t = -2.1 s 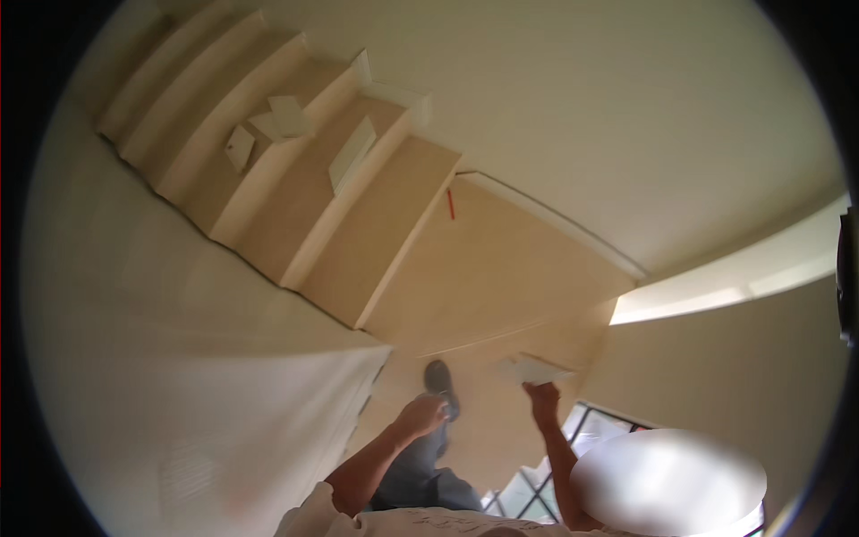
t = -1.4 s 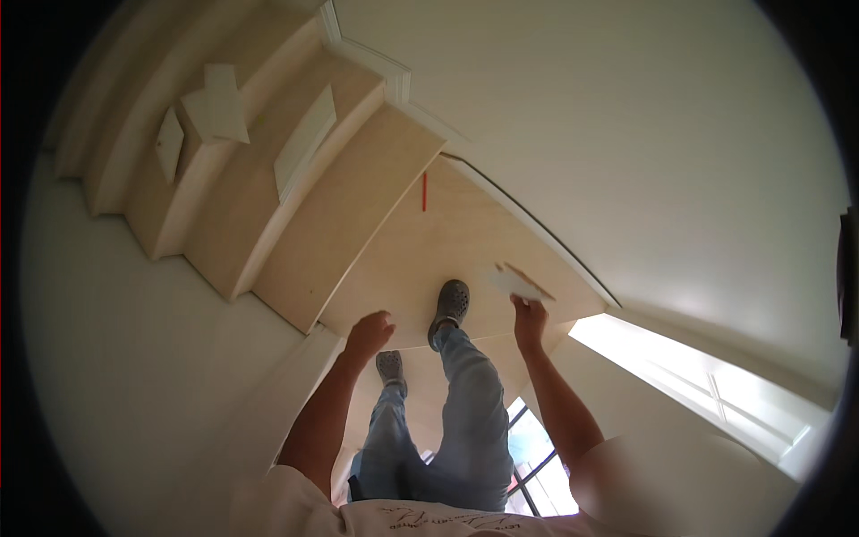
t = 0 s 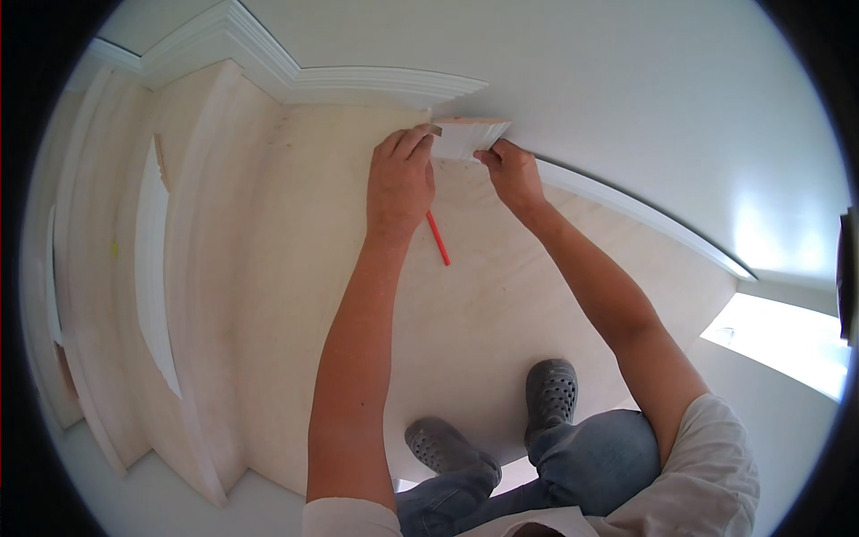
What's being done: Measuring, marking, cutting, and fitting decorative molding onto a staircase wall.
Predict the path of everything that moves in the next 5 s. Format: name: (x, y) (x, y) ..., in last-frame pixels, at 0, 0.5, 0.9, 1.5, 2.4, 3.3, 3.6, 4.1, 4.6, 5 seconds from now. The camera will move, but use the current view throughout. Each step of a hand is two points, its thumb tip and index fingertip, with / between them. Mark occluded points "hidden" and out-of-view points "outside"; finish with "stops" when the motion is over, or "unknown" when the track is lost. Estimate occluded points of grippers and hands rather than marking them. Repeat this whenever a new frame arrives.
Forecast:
short notched white molding piece: (466, 138) (460, 136) (462, 145) (458, 140) (459, 118) stops
left hand: (423, 155)/(430, 137) (424, 154)/(433, 126) (425, 157)/(441, 125) (421, 154)/(422, 123) (433, 151)/(428, 110) (427, 104)/(406, 110) (429, 109)/(406, 110) (428, 104)/(401, 108) stops
right hand: (480, 152)/(490, 155) (476, 151)/(486, 154) (475, 157)/(485, 159) (476, 155)/(486, 155) (470, 128)/(485, 143) (474, 121)/(492, 137) (472, 123)/(491, 139) (468, 122)/(487, 141) (494, 154)/(499, 169) (505, 153)/(506, 177)

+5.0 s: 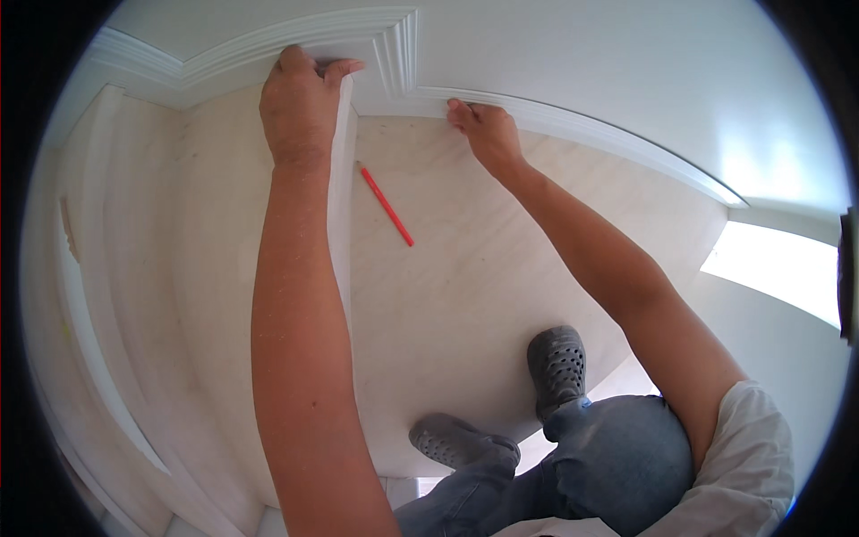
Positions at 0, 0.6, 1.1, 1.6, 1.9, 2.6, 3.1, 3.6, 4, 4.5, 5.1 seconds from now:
short notched white molding piece: (384, 74) (391, 69) (401, 69) (397, 64) (403, 70) (413, 73) (409, 69) (408, 65) (373, 65) (367, 73) (394, 75)
left hand: (356, 60)/(312, 74) (350, 60)/(307, 72) (351, 60)/(309, 76) (343, 58)/(300, 73) (343, 60)/(304, 74) (349, 57)/(306, 77) (343, 59)/(304, 77) (342, 58)/(303, 78) (307, 67)/(280, 83) (308, 74)/(279, 93) (338, 76)/(311, 85)
right hand: (454, 100)/(461, 128) (446, 96)/(456, 128) (393, 113)/(423, 135) (379, 109)/(397, 129) (373, 110)/(388, 130) (374, 116)/(389, 128) (576, 120)/(559, 132) (564, 123)/(555, 138) (544, 127)/(538, 133) (686, 164)/(695, 174) (681, 175)/(693, 176)

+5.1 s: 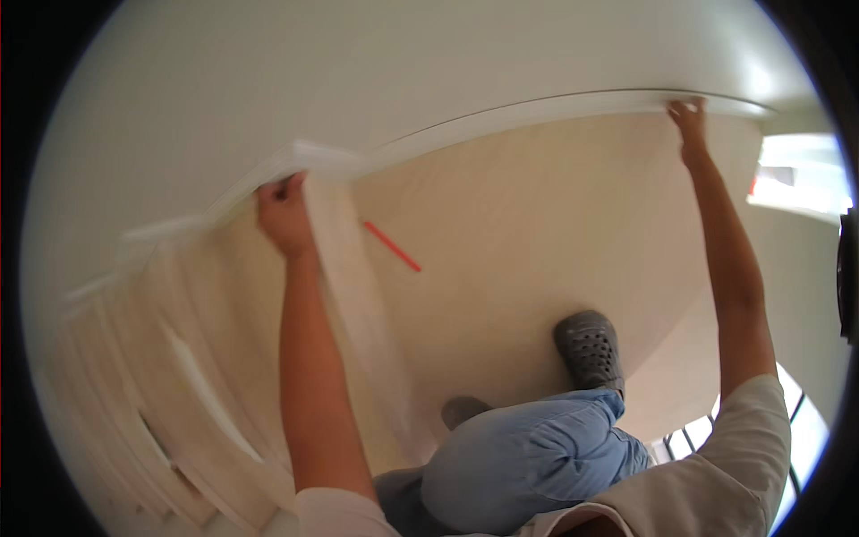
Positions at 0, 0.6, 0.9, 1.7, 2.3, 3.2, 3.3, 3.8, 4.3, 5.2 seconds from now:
short notched white molding piece: (326, 162) (306, 172) (280, 197) (210, 309) (212, 333) stops
red pencil: (392, 246) (392, 246) (392, 246) (410, 242) (623, 276) (302, 263) (246, 281) (137, 300) (127, 326) (110, 324)
left hand: (303, 169)/(289, 182) (293, 176)/(280, 193) (300, 169)/(290, 186) (302, 165)/(296, 176) (288, 159)/(290, 163) (151, 296)/(155, 287) (155, 294)/(157, 285) (160, 307)/(159, 304) (133, 307)/(137, 301) (103, 285)/(122, 299)
right hand: (679, 101)/(697, 95) (623, 99)/(653, 90) (606, 106)/(625, 96) (427, 243)/(435, 233) (640, 273)/(643, 262) (342, 256)/(346, 247) (275, 266)/(279, 255) (158, 289)/(156, 280) (142, 313)/(140, 304) (137, 319)/(111, 295)

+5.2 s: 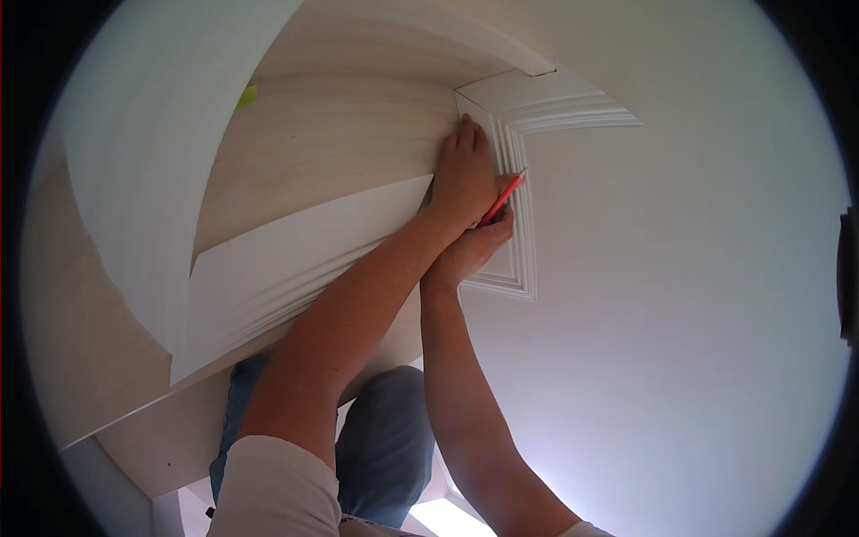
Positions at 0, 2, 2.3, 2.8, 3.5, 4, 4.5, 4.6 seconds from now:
red pencil: (502, 199) (587, 83) (585, 83) (590, 82) (597, 79) (615, 117) (631, 163) (628, 145)
left hand: (517, 178)/(475, 128) (525, 181)/(493, 115) (526, 180)/(493, 116) (524, 183)/(492, 118) (522, 184)/(492, 116) (526, 173)/(496, 107) (516, 173)/(490, 109) (512, 180)/(487, 118)
right hand: (462, 202)/(505, 202) (613, 111)/(608, 96) (613, 111)/(609, 97) (613, 111)/(612, 102) (617, 112)/(614, 102) (620, 97)/(625, 92) (605, 160)/(611, 145) (611, 156)/(624, 139)

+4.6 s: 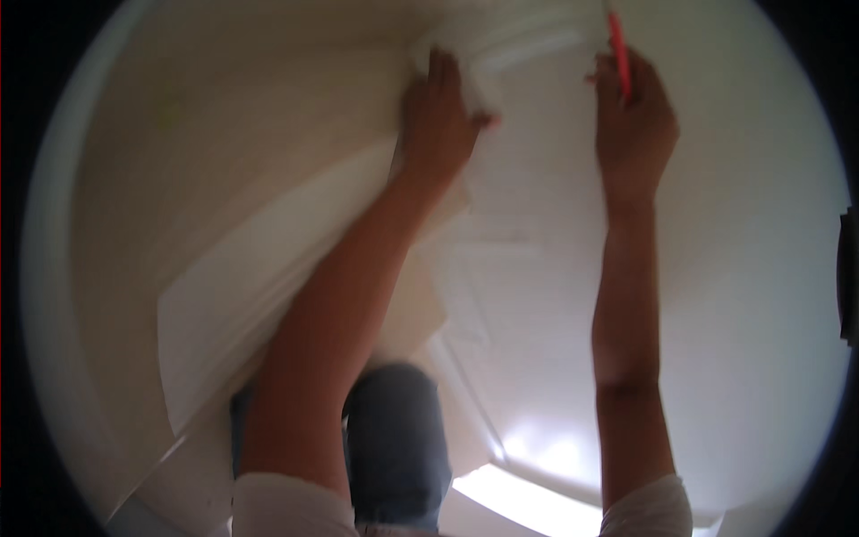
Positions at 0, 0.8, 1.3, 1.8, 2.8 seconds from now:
red pencil: (620, 54) outside outside outside outside
left hand: (495, 118)/(451, 57) (504, 118)/(455, 55) (507, 118)/(456, 54) (510, 116)/(456, 53) (507, 119)/(470, 55)
right hand: (604, 68)/(613, 48) (594, 24)/(598, 15) stops

